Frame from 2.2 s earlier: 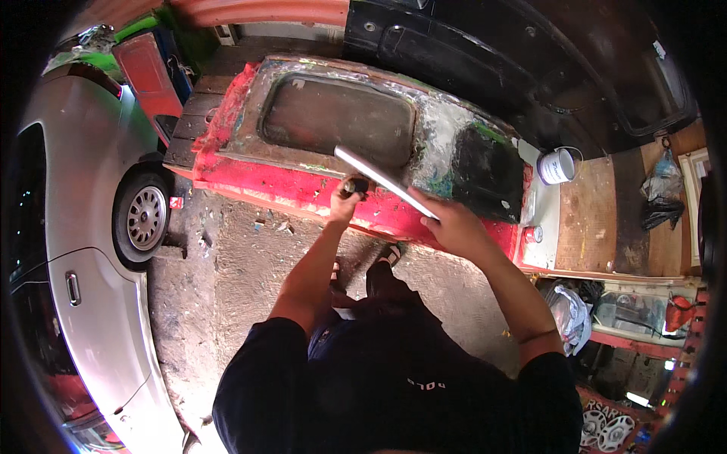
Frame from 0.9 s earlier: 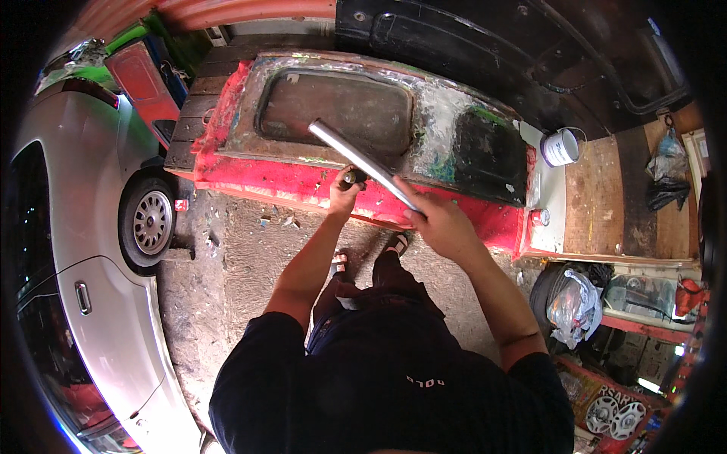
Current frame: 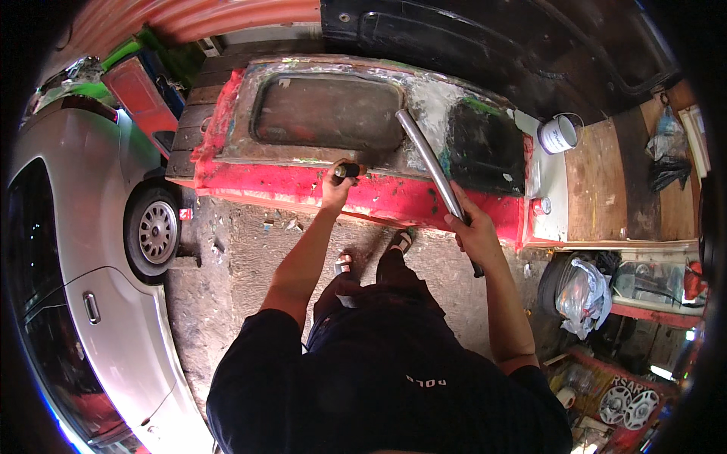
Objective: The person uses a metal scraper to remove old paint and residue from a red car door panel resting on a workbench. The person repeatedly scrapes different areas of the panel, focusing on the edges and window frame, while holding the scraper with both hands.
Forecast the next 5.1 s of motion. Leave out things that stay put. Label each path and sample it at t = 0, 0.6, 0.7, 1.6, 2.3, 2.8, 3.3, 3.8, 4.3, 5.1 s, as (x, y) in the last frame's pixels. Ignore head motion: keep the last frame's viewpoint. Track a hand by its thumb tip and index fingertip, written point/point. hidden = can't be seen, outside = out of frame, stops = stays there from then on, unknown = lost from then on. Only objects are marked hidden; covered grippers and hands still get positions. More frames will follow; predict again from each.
long silver metal bar: (441, 182) (462, 200) (464, 202) (444, 193) (446, 192) (439, 194) (433, 203) (440, 195) (441, 196) (438, 181)
small dark-handled chisel scraper: (345, 171) (366, 149) (366, 151) (372, 158) (368, 154) (377, 158) (368, 167) (369, 157) stops
left hand: (352, 177)/(348, 161) (375, 161)/(370, 144) (374, 162)/(368, 143) (375, 170)/(376, 153) (374, 165)/(371, 150) (380, 172)/(381, 156) (371, 180)/(374, 162) (374, 168)/(372, 151) (380, 169)/(375, 149) (382, 168)/(378, 150)
right hand: (447, 219)/(454, 185) (461, 233)/(471, 201) (461, 234)/(471, 203) (446, 225)/(457, 194) (444, 226)/(456, 197) (439, 226)/(451, 197) (433, 234)/(443, 206) (437, 231)/(451, 201) (439, 231)/(452, 202) (436, 214)/(449, 183)

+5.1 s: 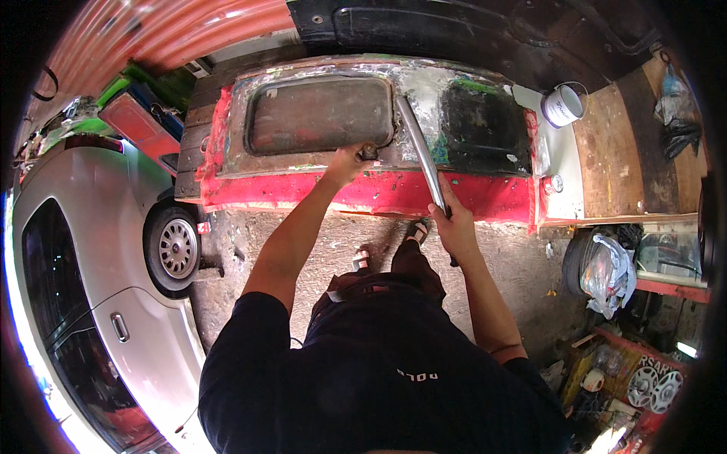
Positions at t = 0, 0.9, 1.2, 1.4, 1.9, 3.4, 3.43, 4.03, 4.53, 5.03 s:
long silver metal bar: (431, 173) (429, 180) (427, 180) (429, 179) (424, 176) (433, 179) (433, 179) (432, 173) (420, 190) (436, 183)
right hand: (432, 207)/(443, 173) (430, 215)/(439, 184) (430, 214)/(438, 183) (430, 214)/(438, 184) (429, 212)/(437, 179) (435, 213)/(445, 180) (435, 212)/(445, 179) (434, 209)/(443, 175) (426, 224)/(432, 193) (436, 218)/(447, 187)

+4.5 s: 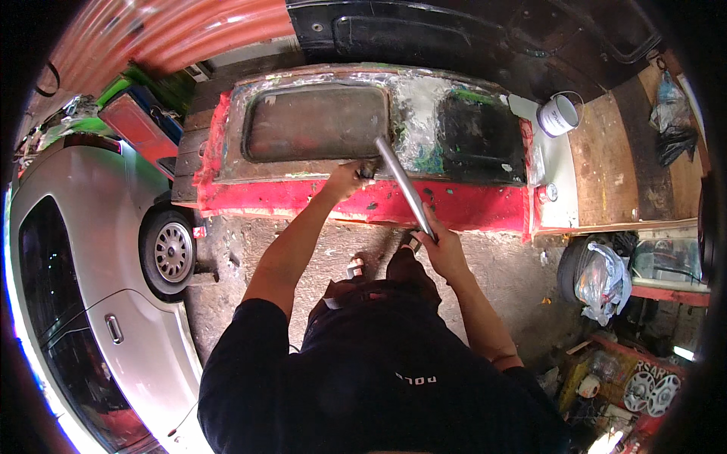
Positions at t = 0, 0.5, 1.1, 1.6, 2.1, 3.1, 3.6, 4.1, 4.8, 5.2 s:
long silver metal bar: (413, 199) (429, 192) (434, 194) (430, 191) (430, 200) (429, 193) (431, 201) (445, 198) (406, 190) (432, 172)
left hand: (371, 181)/(367, 168) (373, 173)/(364, 160) (380, 174)/(375, 158) (383, 178)/(385, 160) (376, 178)/(375, 168) (380, 180)/(383, 162) (372, 177)/(371, 164) (377, 174)/(371, 158) (377, 177)/(368, 166) (380, 171)/(370, 154)
right hand: (420, 233)/(426, 202) (430, 226)/(440, 195) (433, 231)/(445, 200) (432, 228)/(444, 196) (430, 235)/(441, 204) (431, 232)/(442, 199) (431, 237)/(441, 205) (442, 236)/(457, 203) (419, 220)/(417, 187) (437, 204)/(442, 170)

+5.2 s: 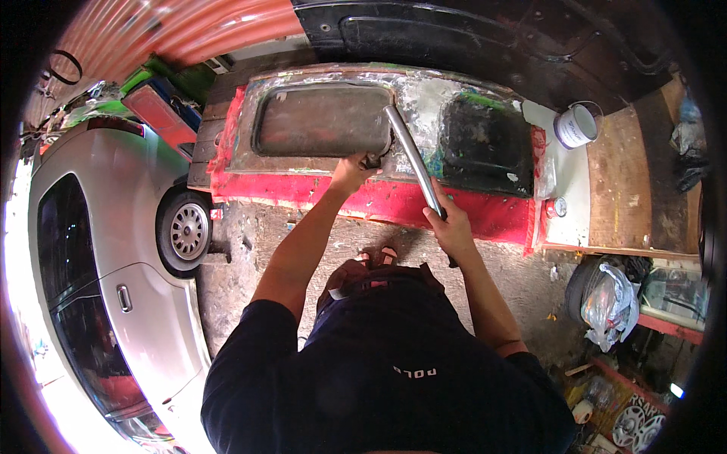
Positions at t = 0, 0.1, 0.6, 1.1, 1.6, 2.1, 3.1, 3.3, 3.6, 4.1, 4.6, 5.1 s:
long silver metal bar: (424, 178) (426, 182) (437, 190) (417, 185) (440, 189) (462, 216) (456, 232) (458, 229) (456, 222) (460, 221) stops
small dark-handled chisel scraper: (371, 161) (371, 164) (376, 164) (377, 165) (379, 164) (410, 211) (419, 198) (418, 189) (415, 194) (416, 197) (406, 183) (415, 200)
left hand: (380, 172)/(373, 154) (379, 174)/(373, 156) (383, 174)/(376, 157) (385, 174)/(379, 159) (386, 176)/(382, 159) (409, 224)/(419, 209) (414, 205)/(423, 189) (415, 196)/(421, 177) (413, 201)/(418, 184) (416, 205)/(423, 192) (408, 192)/(410, 176) (414, 208)/(422, 195)
right hand: (426, 210)/(434, 177) (429, 212)/(437, 180) (438, 220)/(446, 191) (422, 220)/(426, 188) (439, 221)/(450, 190) (457, 249)/(471, 222) (452, 261)/(465, 235) (448, 264)/(463, 240) (449, 254)/(463, 231) (454, 252)/(468, 228) (451, 263)/(466, 240) (455, 256)/(470, 235)

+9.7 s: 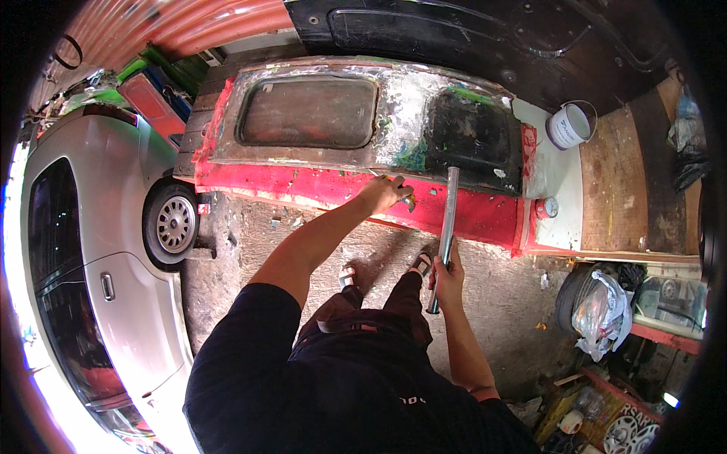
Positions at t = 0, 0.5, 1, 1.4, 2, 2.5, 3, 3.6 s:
long silver metal bar: (448, 233) (446, 232) (442, 235) (415, 234) (436, 234) (428, 237) (431, 245) (436, 238)
right hand: (436, 259)/(454, 237) (435, 258)/(453, 236) (433, 260)/(451, 238) (407, 257)/(424, 236) (425, 251)/(443, 232) (416, 255)/(433, 235) (414, 259)/(431, 243) (425, 254)/(441, 235)

